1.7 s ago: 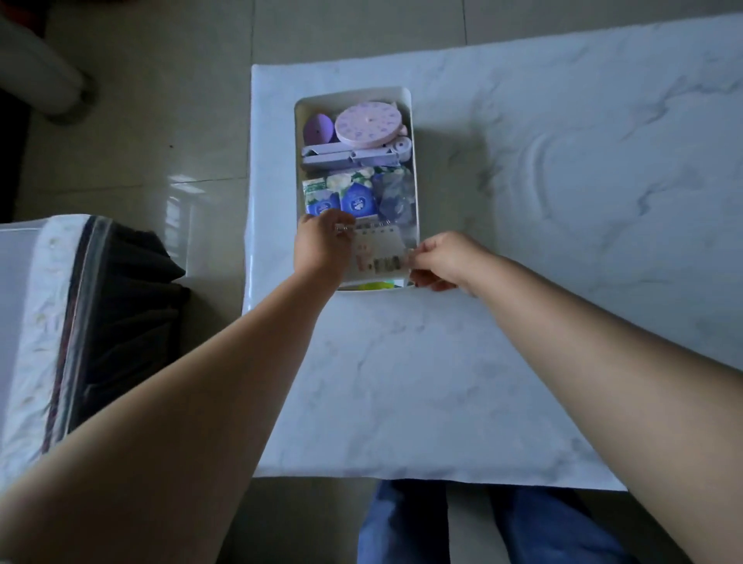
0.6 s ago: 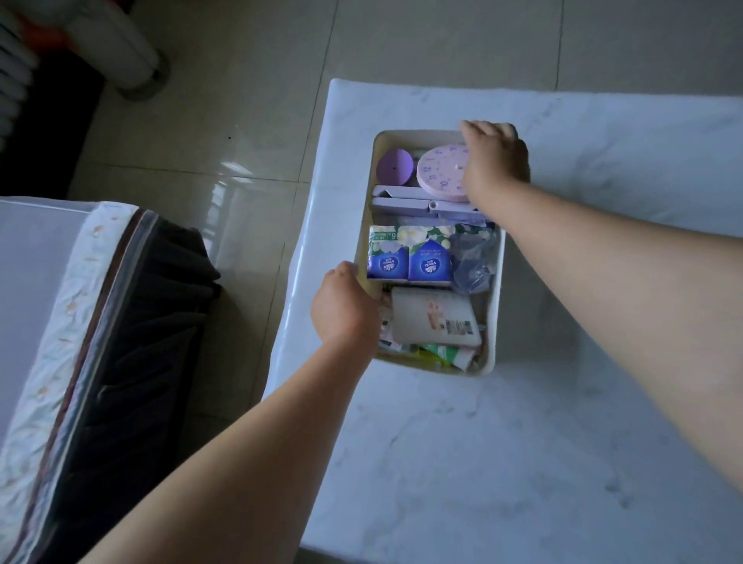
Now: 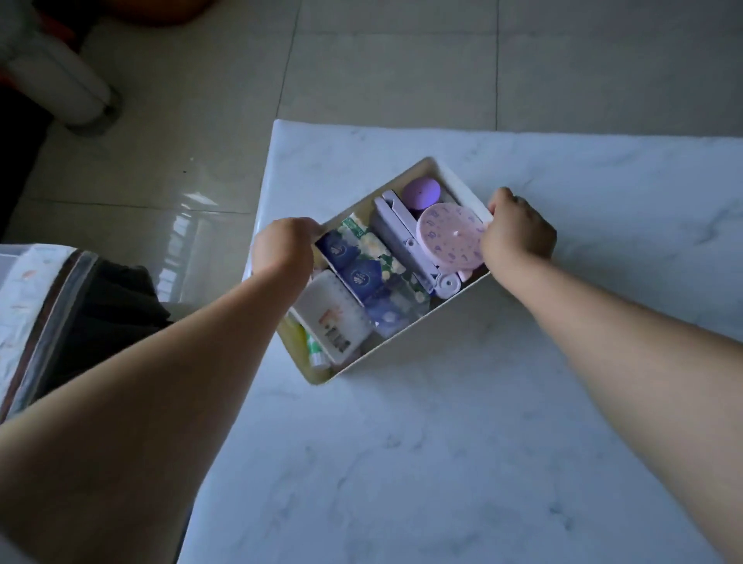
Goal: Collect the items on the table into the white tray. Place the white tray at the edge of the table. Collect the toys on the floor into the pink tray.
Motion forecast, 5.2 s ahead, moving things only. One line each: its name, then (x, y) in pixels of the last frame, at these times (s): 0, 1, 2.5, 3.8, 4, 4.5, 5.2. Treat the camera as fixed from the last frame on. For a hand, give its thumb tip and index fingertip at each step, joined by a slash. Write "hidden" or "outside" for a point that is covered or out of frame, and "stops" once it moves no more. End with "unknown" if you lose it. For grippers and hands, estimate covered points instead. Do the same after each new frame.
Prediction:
white tray: (381, 267) (406, 234) (380, 177) hidden hidden hidden hidden
left hand: (302, 247)/(315, 237) (284, 219)/(293, 214) (388, 285)/(358, 249) outside outside outside outside
right hand: (507, 217)/(499, 204) (533, 271)/(535, 257) (507, 291)/(547, 273) outside outside outside outside

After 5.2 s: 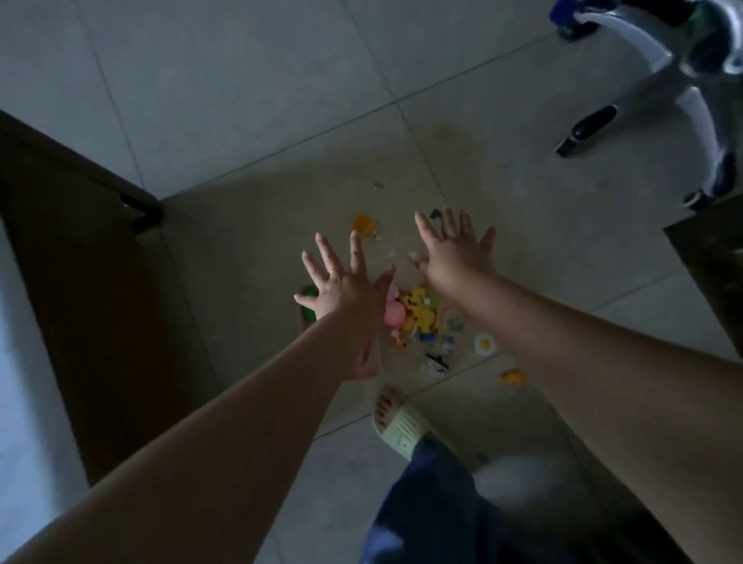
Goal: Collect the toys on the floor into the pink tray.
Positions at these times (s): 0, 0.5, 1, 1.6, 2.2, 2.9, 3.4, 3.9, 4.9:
pink pig toy: (395, 313) (395, 313) (395, 313) (395, 313) (397, 311) (360, 298) (361, 289) stops
orange toy cup: (365, 224) (365, 224) (365, 224) (365, 224) (365, 224) (365, 224) (364, 232) (360, 255) (376, 308)
left hand: (389, 265)/(353, 230) (368, 233)/(331, 218) (459, 232)/(422, 244) (421, 326)/(396, 339) (370, 329)/(352, 326) (379, 326)/(369, 325) (386, 275)/(380, 279) (388, 290)/(377, 284) (398, 292)/(386, 287)
right hand: (412, 247)/(419, 206) (391, 220)/(385, 190) (458, 210)/(437, 190) (421, 298)/(397, 286) (384, 323)/(364, 303) (348, 296)/(337, 279) (371, 233)/(355, 232) (364, 267)/(352, 251) (384, 249)/(374, 247)

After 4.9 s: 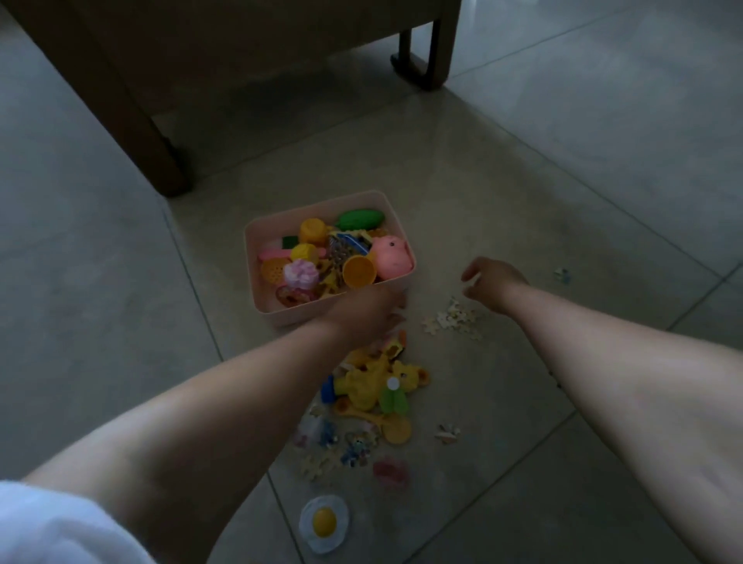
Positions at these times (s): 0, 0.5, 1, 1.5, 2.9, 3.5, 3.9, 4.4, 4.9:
blue-green puzzle piece: (562, 274) (562, 274) (562, 274) (562, 274) (562, 274) (554, 278) (549, 280) (497, 299) (487, 319)
white patterned puzzle piece: (457, 314) (459, 317) (446, 262) hidden hidden hidden hidden hidden hidden
left hand: (398, 313)/(403, 298) (436, 328)/(426, 310) (415, 280)/(415, 272) (368, 245)/(367, 232) (366, 226)/(366, 218) (474, 294)/(469, 272) (449, 297)/(450, 286) (440, 347)/(439, 317) (427, 330)/(427, 324)
right hand: (466, 291)/(465, 279) (470, 327)/(476, 309) (436, 271)/(438, 266) (442, 266)/(440, 257) (411, 235)/(405, 222) (546, 292)/(544, 278) (542, 289)/(552, 278) (495, 304)/(501, 294) (484, 323)/(490, 316)

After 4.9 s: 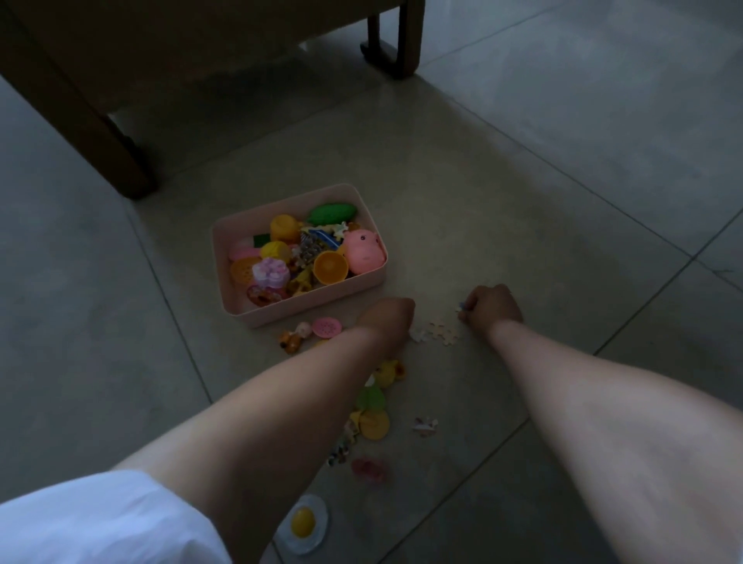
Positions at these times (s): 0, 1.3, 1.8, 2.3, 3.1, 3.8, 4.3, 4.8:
left hand: (402, 323)/(403, 316) (350, 250)/(347, 235) (440, 328)/(444, 310) (419, 332)/(416, 320) (330, 249)/(331, 233) (481, 331)/(485, 315) (394, 299)/(399, 295) (360, 342)/(348, 327)
right hand: (461, 312)/(466, 305) (416, 258)/(412, 246) (448, 347)/(452, 323) (452, 345)/(455, 332) (412, 262)/(405, 252) (539, 363)/(545, 353) (421, 268)/(419, 267) (379, 335)/(391, 343)

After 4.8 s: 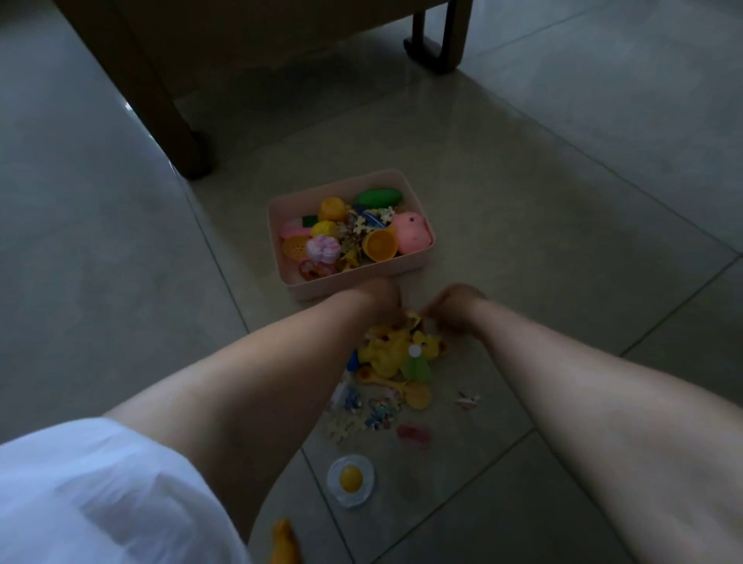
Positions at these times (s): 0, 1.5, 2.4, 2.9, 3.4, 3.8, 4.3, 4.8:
yellow animal toy with blue cap: (395, 350) (376, 308) (307, 213) stops
yellow toy spoon: (396, 329) (396, 329) (375, 322) (334, 220) (334, 227) stops
small pink dish: (374, 303) (374, 303) (374, 303) (374, 303) (378, 313) (353, 301) (317, 267) (317, 267)
yellow and black toy piece: (414, 321) (381, 240) stops
left hand: (408, 316)/(394, 304) (379, 316)/(371, 294) (289, 247)/(283, 249) (306, 280)/(298, 280) (369, 310)/(366, 294) (334, 305)/(333, 298) (297, 271)/(298, 263) (381, 338)/(374, 312)
right hand: (423, 313)/(434, 321) (403, 254)/(405, 240) (395, 336)/(394, 333) (345, 221)/(340, 213) (367, 317)/(360, 303) (360, 302)/(346, 296) (349, 262)/(343, 253) (442, 309)/(434, 297)

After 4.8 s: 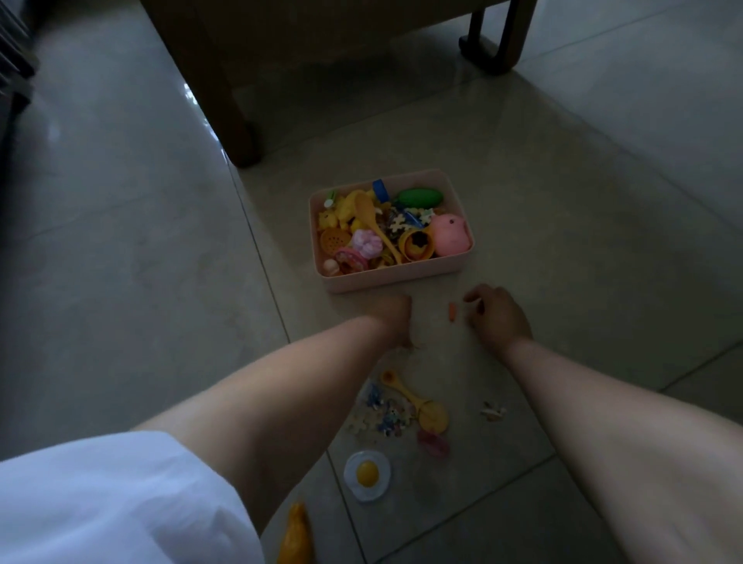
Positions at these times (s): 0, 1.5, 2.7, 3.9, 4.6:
pink tray: (391, 229) (390, 230) (415, 280) stops
yellow toy ladle: (418, 404) (418, 404) (424, 413) (411, 283) hidden
multicolored puzzle piece: (493, 410) (493, 410) (493, 410) (478, 402) hidden
left hand: (410, 339)/(405, 311) (345, 295)/(335, 284) (405, 404)/(422, 370) (404, 297)/(405, 304) (339, 323)/(324, 315)
right hand: (474, 316)/(468, 303) (402, 303)/(401, 256) (453, 336)/(451, 336) (473, 401)/(477, 384) (418, 427)/(420, 415)

